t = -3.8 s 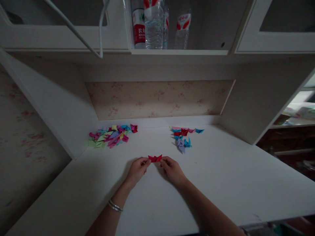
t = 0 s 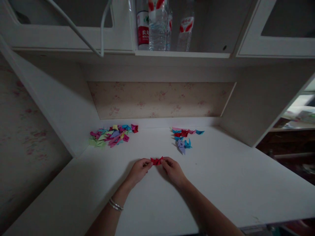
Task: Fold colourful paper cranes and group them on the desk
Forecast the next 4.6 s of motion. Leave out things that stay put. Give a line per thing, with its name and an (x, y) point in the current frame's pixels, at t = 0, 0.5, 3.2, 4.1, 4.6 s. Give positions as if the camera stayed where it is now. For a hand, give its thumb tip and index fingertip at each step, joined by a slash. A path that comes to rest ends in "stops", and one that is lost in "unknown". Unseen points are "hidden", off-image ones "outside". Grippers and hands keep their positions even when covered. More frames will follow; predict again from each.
red origami boat: (157, 161) (157, 162) (206, 133) stops
right hand: (162, 160)/(159, 162) (162, 160)/(160, 161) (212, 129)/(211, 129) (183, 163)/(180, 163) (183, 163)/(180, 163)

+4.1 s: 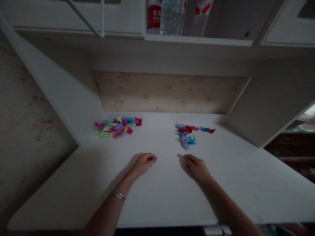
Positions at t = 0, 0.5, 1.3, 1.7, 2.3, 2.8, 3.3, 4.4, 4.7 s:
magenta origami boat: (129, 130) (129, 130) (129, 130) (130, 129) (152, 136) (164, 156) (164, 155) stops
right hand: (186, 158)/(183, 158) (186, 158)/(184, 158) (184, 158)/(180, 158) (184, 159)/(180, 160) (181, 147)/(178, 147) (170, 151)/(167, 155) (171, 153)/(168, 155) stops

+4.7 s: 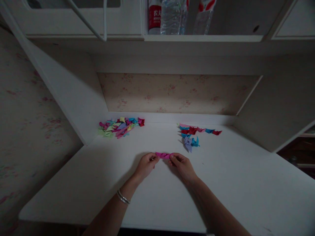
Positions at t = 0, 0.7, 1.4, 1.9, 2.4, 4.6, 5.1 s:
magenta origami boat: (163, 156) (164, 156) (163, 156) (163, 156) (163, 155) (196, 135) (195, 137)
left hand: (160, 157)/(159, 160) (160, 157)/(159, 161) (160, 157)/(160, 160) (160, 157)/(160, 161) (159, 156)/(158, 155) (195, 133)/(193, 134) (191, 131)/(191, 132)
right hand: (171, 156)/(169, 158) (171, 156)/(169, 157) (171, 155)/(169, 157) (171, 155)/(169, 157) (172, 155)/(169, 158) (167, 162)/(163, 161) (166, 159)/(164, 162)

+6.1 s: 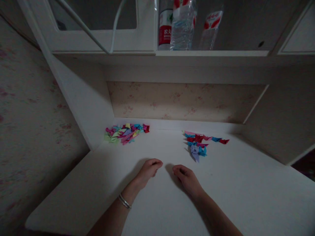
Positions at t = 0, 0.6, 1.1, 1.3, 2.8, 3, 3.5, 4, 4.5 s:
light pink paper airplane: hidden hidden hidden hidden (125, 140) (125, 138) (159, 137) (164, 158) (165, 160)
right hand: (174, 168)/(172, 172) (173, 171)/(171, 174) (173, 171)/(171, 174) (172, 172)/(171, 175) (123, 138)/(123, 138) (123, 137)/(123, 136) (159, 149)/(162, 139) (168, 169)/(166, 160) (178, 158)/(178, 155)

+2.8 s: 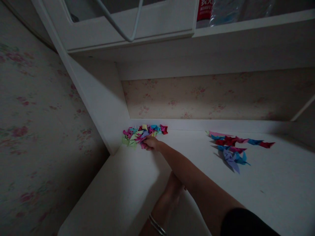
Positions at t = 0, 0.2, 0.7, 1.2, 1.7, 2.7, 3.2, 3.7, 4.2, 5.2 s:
light pink paper airplane: (144, 144) (144, 142) (188, 143) (198, 170) (200, 173) (200, 170) (200, 171) (200, 170) (200, 172) (205, 182)
right hand: (142, 142)/(142, 142) (142, 141)/(142, 140) (190, 159)/(190, 144) (206, 186)/(199, 171) (219, 172)/(215, 166) (218, 173)/(214, 176) (218, 173)/(215, 177) (218, 173)/(215, 177) (220, 174)/(216, 175) (215, 188)/(210, 189)

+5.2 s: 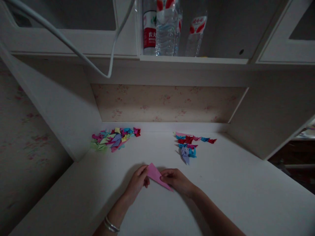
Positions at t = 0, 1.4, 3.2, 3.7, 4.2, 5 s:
light pink paper airplane: (157, 175) hidden hidden hidden (180, 135) (180, 135)
left hand: (150, 169)/(151, 169) (148, 162)/(151, 168) (149, 162)/(151, 169) (149, 163)/(151, 169) (151, 167)/(152, 170) (151, 175)/(152, 177)

